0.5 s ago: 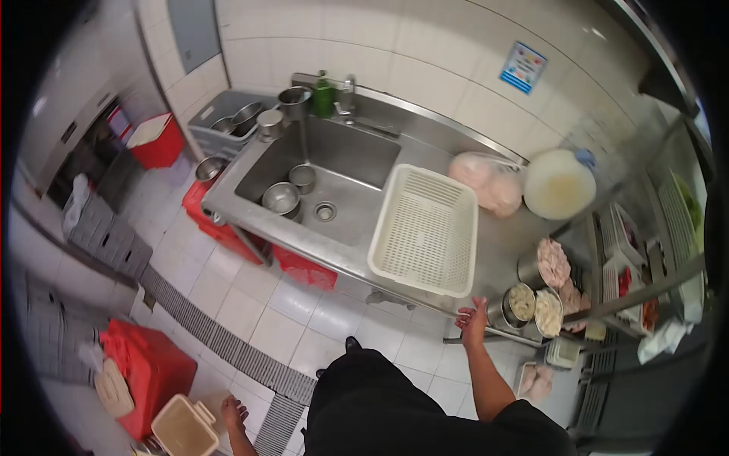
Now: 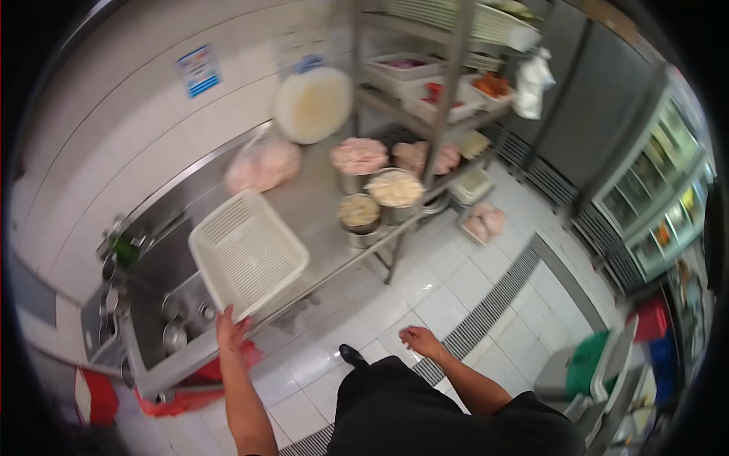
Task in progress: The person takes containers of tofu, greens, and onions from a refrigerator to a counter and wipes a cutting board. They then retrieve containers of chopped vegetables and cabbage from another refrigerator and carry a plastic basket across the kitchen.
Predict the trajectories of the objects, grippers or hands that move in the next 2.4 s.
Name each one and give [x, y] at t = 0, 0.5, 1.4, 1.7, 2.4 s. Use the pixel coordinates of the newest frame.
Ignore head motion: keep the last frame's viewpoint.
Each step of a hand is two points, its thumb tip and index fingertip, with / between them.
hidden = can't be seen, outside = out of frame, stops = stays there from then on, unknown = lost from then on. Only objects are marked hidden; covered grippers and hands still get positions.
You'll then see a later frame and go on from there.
white perforated plastic basket: [248, 255] [416, 186] [660, 352] [673, 380] [658, 416]
left hand: [225, 309]/[224, 307] [413, 288]/[393, 277] [630, 272]/[632, 271] [615, 284]/[614, 284] [596, 301]/[591, 299]
right hand: [402, 336]/[401, 337] [526, 361]/[521, 362] [632, 381]/[637, 386] [649, 401]/[654, 407] unknown

